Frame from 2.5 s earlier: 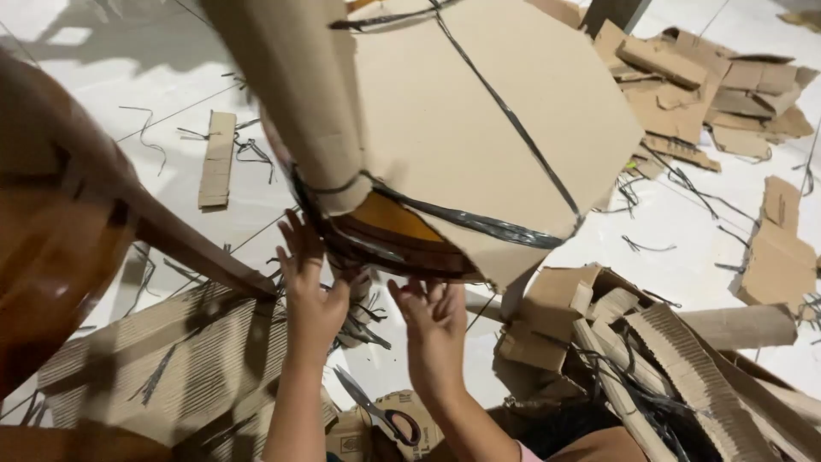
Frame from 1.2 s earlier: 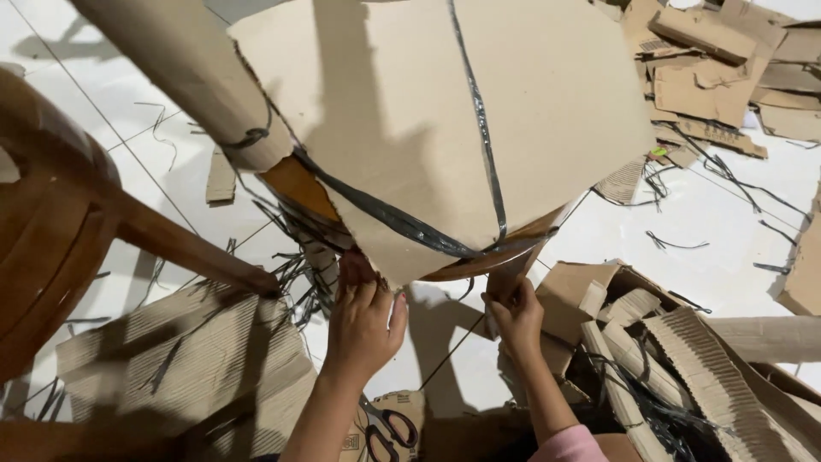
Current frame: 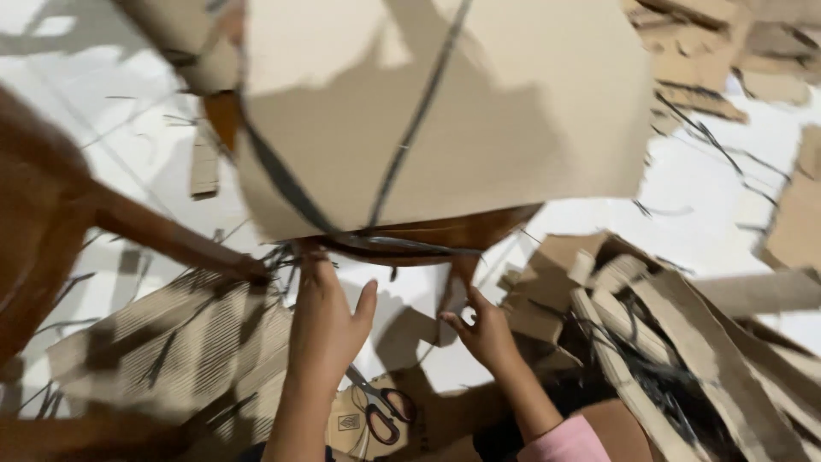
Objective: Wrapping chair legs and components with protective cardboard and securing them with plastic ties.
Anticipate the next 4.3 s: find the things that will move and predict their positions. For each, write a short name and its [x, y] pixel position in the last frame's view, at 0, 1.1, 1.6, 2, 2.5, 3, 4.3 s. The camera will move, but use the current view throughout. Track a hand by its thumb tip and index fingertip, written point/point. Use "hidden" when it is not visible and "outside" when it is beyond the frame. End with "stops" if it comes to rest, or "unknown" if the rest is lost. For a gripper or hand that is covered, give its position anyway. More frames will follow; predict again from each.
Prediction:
wooden chair with cardboard-covered seat: [423, 128] [423, 152] stops
corrugated cardboard strip: [706, 359] [706, 359] [706, 359] [706, 359] [666, 354] [598, 348] [455, 312]
black plastic tie: hidden [595, 346] [615, 379] [636, 435] hidden hidden hidden
left hand: [370, 286]/[330, 266] [568, 348]/[586, 325] [563, 387]/[565, 390] [587, 438]/[586, 430] outside [586, 410]/[580, 384] [443, 310]/[427, 305]
right hand: [443, 319]/[466, 291] [575, 362]/[577, 347] [670, 378]/[677, 365] [732, 437]/[735, 424] [737, 450]/[766, 441] outside [472, 312]/[507, 276]

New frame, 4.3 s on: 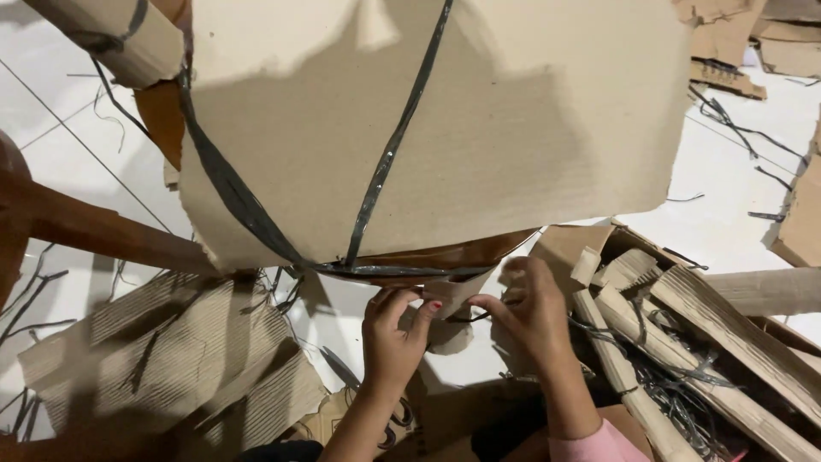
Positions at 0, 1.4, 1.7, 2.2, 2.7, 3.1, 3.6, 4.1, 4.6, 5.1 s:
corrugated cardboard strip: [452, 305] [434, 317] [436, 314] [447, 298] [431, 322] stops
black plastic tie: hidden [375, 300] [396, 333] [457, 308] [476, 327] [460, 324] [468, 302] [463, 298] [454, 298] [449, 289]
left hand: [439, 305]/[422, 299] [423, 291]/[420, 285] [443, 291]/[439, 292] [466, 302]/[455, 298] [471, 311]/[478, 299] [471, 314]/[474, 305] [457, 316]/[463, 315] [462, 322]/[463, 327] [433, 301]/[421, 301] [414, 283]/[410, 283]
right hand: [469, 305]/[507, 268] [439, 305]/[477, 309] [441, 293]/[485, 248] [501, 336]/[491, 311] [491, 330]/[486, 319] [486, 319]/[483, 307] [490, 310]/[477, 288] [479, 310]/[501, 270] [479, 332]/[480, 335] [499, 314]/[493, 332]

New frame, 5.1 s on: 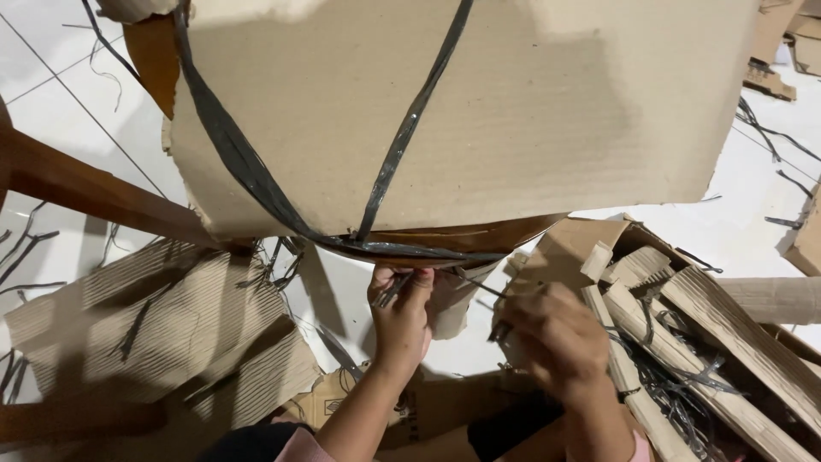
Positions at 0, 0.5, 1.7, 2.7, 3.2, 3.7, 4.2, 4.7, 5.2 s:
black plastic tie: hidden hidden [595, 323] [595, 323] [595, 323] [595, 323] [595, 323] [595, 323] [581, 313]
left hand: [427, 271]/[422, 270] [455, 282]/[441, 276] [466, 299]/[471, 287] [453, 291]/[440, 283] [453, 294]/[440, 280] [456, 307]/[416, 280] [431, 295]/[405, 295] [429, 296]/[420, 298] [522, 394]/[521, 403]
right hand: [516, 310]/[509, 328] [534, 323]/[518, 328] [499, 293]/[500, 296] [472, 292]/[466, 280] [472, 295]/[471, 288] [461, 307]/[464, 297] [489, 292]/[483, 286] [647, 265]/[650, 261] [578, 340]/[584, 315]

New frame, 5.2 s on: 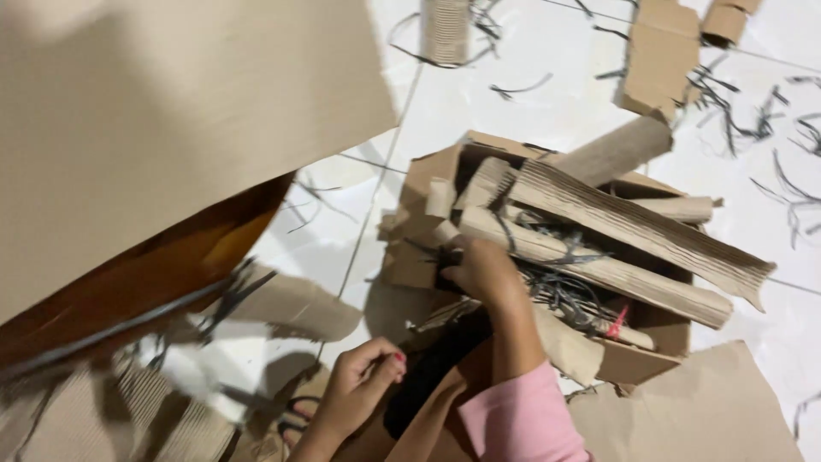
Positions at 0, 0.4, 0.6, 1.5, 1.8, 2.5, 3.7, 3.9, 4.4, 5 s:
black plastic tie: [439, 254] [359, 301] [324, 329] [233, 304] [194, 324] [263, 376] [268, 315] [271, 323] [269, 305] [275, 307]
left hand: [398, 361]/[403, 370] [365, 357]/[359, 323] [353, 358]/[348, 333] [272, 299]/[283, 289] [255, 303]/[258, 283] [283, 337]/[273, 325] [268, 325]/[273, 309] [268, 323]/[272, 317] [267, 324]/[280, 336] [278, 329]/[256, 333]
right hand: [452, 278]/[451, 251] [397, 311]/[391, 308] [377, 350]/[366, 342] [340, 254]/[332, 256] [332, 252]/[326, 250] [317, 285]/[316, 272] [310, 316]/[298, 295] [309, 308]/[304, 297] [290, 319]/[286, 308] [306, 295]/[316, 315]

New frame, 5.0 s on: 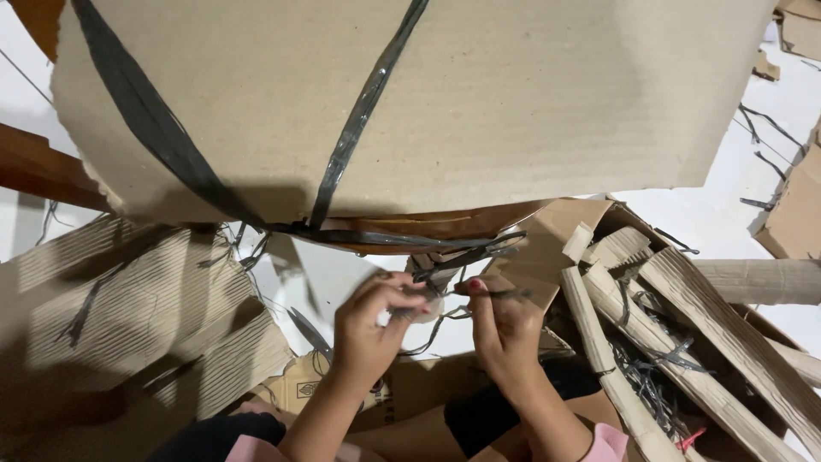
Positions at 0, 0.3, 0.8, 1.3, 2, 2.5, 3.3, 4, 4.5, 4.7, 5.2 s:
black plastic tie: [452, 291] [427, 289] [438, 283] [441, 274] [436, 282] [441, 285] [451, 278] [438, 296] [437, 303] [446, 299] [427, 282]
left hand: [425, 308]/[413, 303] [403, 283]/[397, 280] [397, 268]/[398, 266] [419, 272]/[406, 276] [399, 259]/[394, 263] [402, 262]/[401, 261] [425, 290]/[421, 287] [434, 292]/[436, 285] [430, 294]/[434, 289] [432, 289]/[430, 287] [417, 284]/[416, 278]
right hand: [476, 292]/[469, 314] [432, 326]/[436, 306] [448, 316]/[444, 303] [472, 286]/[454, 271] [458, 304]/[449, 304] [458, 318]/[445, 304] [480, 290]/[469, 286] [428, 333]/[427, 326] [436, 323]/[437, 305] [463, 277]/[468, 277] [431, 283]/[430, 289]

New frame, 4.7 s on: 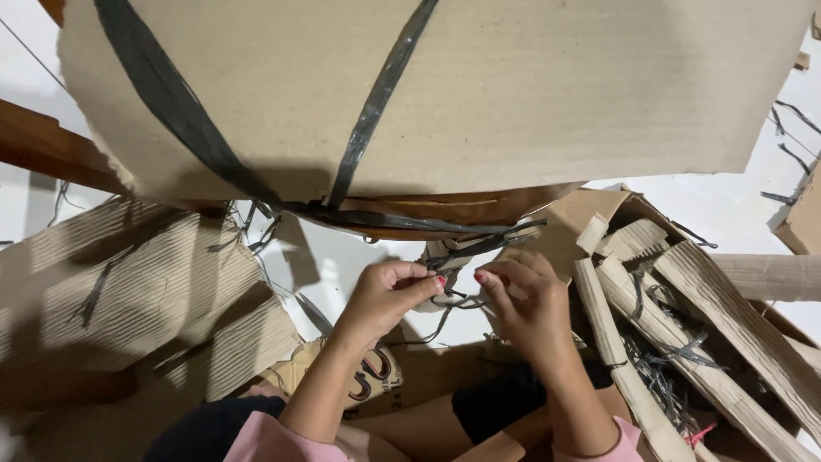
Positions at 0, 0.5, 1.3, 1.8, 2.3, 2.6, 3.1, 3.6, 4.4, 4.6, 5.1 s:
black plastic tie: [454, 294] [434, 276] [443, 287] [438, 289] [444, 279] [444, 278] [445, 279] [445, 289] [444, 276] [450, 274] [448, 260]
left hand: [441, 284]/[438, 281] [425, 278]/[424, 271] [432, 274]/[429, 269] [431, 289]/[432, 279] [431, 290]/[434, 288] [430, 295]/[433, 291] [430, 285]/[428, 274] [427, 290]/[436, 282] [414, 277]/[410, 276] [415, 271]/[409, 270] [375, 322]/[369, 290]
right hand: [473, 272]/[477, 272] [440, 277]/[438, 283] [435, 313]/[450, 288] [433, 299]/[438, 296] [437, 289]/[442, 279] [435, 292]/[440, 279] [445, 288]/[452, 277] [445, 296]/[455, 282] [464, 295]/[470, 289] [476, 281]/[483, 281] [467, 322]/[472, 308]

